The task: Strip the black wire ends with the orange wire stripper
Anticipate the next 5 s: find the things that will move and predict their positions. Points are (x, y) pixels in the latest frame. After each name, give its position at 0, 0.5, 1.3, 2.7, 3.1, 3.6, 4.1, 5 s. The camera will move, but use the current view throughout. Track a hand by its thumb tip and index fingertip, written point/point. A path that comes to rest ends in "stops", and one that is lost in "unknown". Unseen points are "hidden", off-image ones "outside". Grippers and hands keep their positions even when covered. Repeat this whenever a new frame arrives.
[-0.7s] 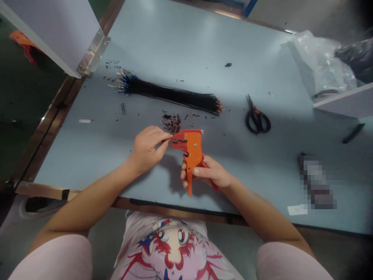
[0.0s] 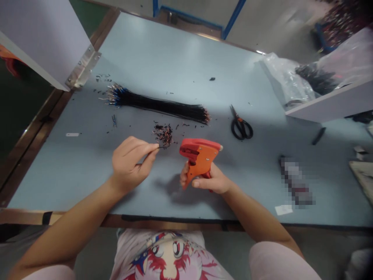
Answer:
orange wire stripper: (201, 159) (194, 155) (187, 162) (192, 155) (189, 157) (192, 156) (205, 147) (191, 159)
short black wire piece: (159, 148) (158, 147) (165, 155) (143, 143) (140, 134) (160, 145) (166, 160) (165, 151)
left hand: (156, 151)/(160, 149) (157, 149)/(160, 147) (163, 155)/(159, 161) (144, 142)/(140, 143) (136, 136)/(134, 141) (158, 146)/(158, 146) (166, 161)/(164, 164) (163, 151)/(163, 152)
right hand: (193, 186)/(187, 175) (201, 167)/(185, 168) (182, 187)/(179, 179) (185, 174)/(182, 166) (183, 176)/(180, 170) (187, 176)/(182, 170) (193, 165)/(188, 153) (188, 183)/(182, 176)

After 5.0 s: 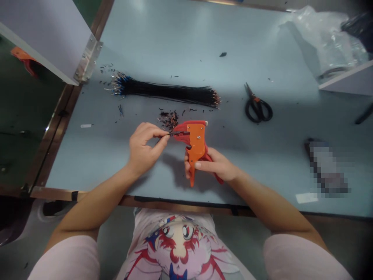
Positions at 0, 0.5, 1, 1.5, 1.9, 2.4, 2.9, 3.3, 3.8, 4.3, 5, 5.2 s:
orange wire stripper: (197, 143) (198, 144) (197, 145) (197, 143) (195, 141) (207, 133) (195, 143) (196, 143) (195, 144) (194, 144) (194, 141) (235, 116)
short black wire piece: (170, 135) (169, 135) (169, 135) (170, 135) (169, 136) (157, 124) (169, 134) (171, 135) (170, 136) (170, 138) (167, 136) (141, 117)
left hand: (167, 135)/(167, 137) (168, 136)/(168, 139) (167, 137)/(167, 139) (168, 138)/(169, 140) (166, 137)/(168, 141) (155, 125)/(155, 125) (167, 136)/(169, 136) (168, 136)/(170, 138) (168, 137)/(170, 139) (167, 138)/(169, 142) (164, 137)/(165, 141) (145, 122)/(147, 124)
right hand: (194, 166)/(188, 160) (194, 163)/(190, 163) (194, 165)/(188, 162) (193, 160)/(191, 162) (189, 157)/(198, 169) (205, 142)/(200, 147) (193, 160)/(188, 159) (192, 159)/(188, 161) (191, 159)/(189, 163) (190, 155)/(195, 169) (191, 150)/(191, 161) (226, 124)/(219, 135)

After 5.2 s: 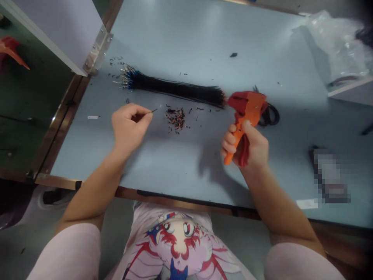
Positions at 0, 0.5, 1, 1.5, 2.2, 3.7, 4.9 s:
orange wire stripper: (247, 117) (204, 139) (203, 142) (204, 144) (205, 142) (208, 140) (207, 146)
short black wire piece: (152, 112) (170, 121) (175, 129) (174, 136) (178, 133) (183, 131) (194, 148)
left hand: (155, 118)/(156, 120) (170, 123)/(170, 122) (176, 131)/(177, 128) (178, 135)/(181, 134) (177, 134)/(179, 137) (184, 135)/(181, 133) (196, 150)/(195, 148)
right hand: (237, 125)/(228, 135) (203, 151)/(195, 154) (203, 157)/(194, 157) (200, 159)/(195, 161) (199, 157)/(200, 167) (213, 154)/(198, 154) (213, 158)/(202, 163)

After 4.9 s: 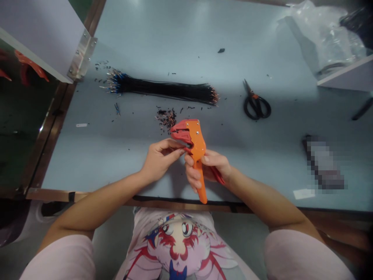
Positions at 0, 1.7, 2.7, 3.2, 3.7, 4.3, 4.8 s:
orange wire stripper: (196, 145) (195, 137) (195, 138) (198, 138) (195, 143) (194, 137) (218, 126)
short black wire piece: (184, 149) (160, 127) hidden hidden hidden hidden hidden
left hand: (186, 150)/(185, 149) (160, 130)/(162, 129) (116, 109)/(109, 107) (153, 121)/(152, 120) (188, 155)/(185, 147) (178, 145)/(180, 139) (153, 144)/(145, 124)
right hand: (202, 158)/(192, 163) (196, 141)/(188, 144) (195, 143)/(187, 144) (191, 158)/(184, 146) (188, 160)/(182, 151) (191, 153)/(184, 145) (214, 127)/(210, 123)

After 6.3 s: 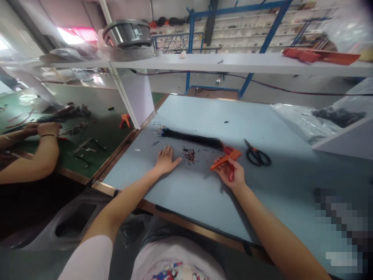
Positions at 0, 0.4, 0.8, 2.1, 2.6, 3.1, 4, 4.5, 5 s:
orange wire stripper: (228, 159) (228, 158) (228, 157) (229, 158) (227, 158) (225, 157) (230, 158) (235, 158) (241, 158)
long black wire: hidden hidden hidden hidden hidden (181, 129) (194, 165) (196, 155) (196, 153)
left hand: (180, 158)/(173, 148) (164, 144)/(162, 146) (175, 146)/(174, 139) (188, 135)/(187, 136) (185, 137)/(185, 138) (153, 120)/(153, 120) (191, 165)/(190, 166) (183, 153)/(176, 156) (170, 150)/(174, 152)
right hand: (227, 160)/(224, 158) (227, 159)/(223, 156) (228, 159)/(224, 155) (226, 158)/(224, 157) (227, 159)/(223, 157) (226, 159)/(221, 156) (224, 164)/(225, 159) (232, 161)/(231, 155) (239, 161)/(238, 152)

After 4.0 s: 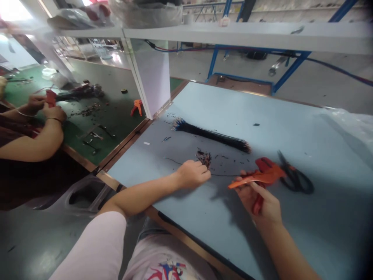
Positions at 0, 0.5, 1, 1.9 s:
orange wire stripper: (262, 178) (268, 177) (278, 180) (232, 184)
long black wire: (210, 174) (214, 162) (215, 160) (183, 177)
left hand: (206, 173)/(204, 174) (198, 158)/(189, 159) (183, 151)/(187, 153) (215, 184)/(222, 171)
right hand: (251, 183)/(254, 176) (262, 180)/(263, 172) (274, 183)/(275, 170) (225, 192)/(223, 182)

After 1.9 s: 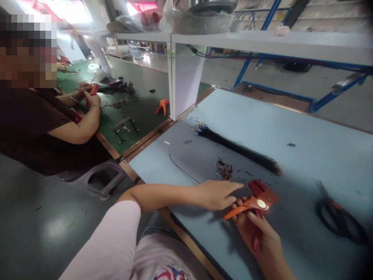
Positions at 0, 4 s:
orange wire stripper: (258, 205) (295, 202)
long black wire: (201, 184) (229, 165)
left hand: (238, 200)/(247, 187) (195, 131)/(197, 129)
right hand: (248, 211)/(245, 200) (288, 205)/(284, 196)

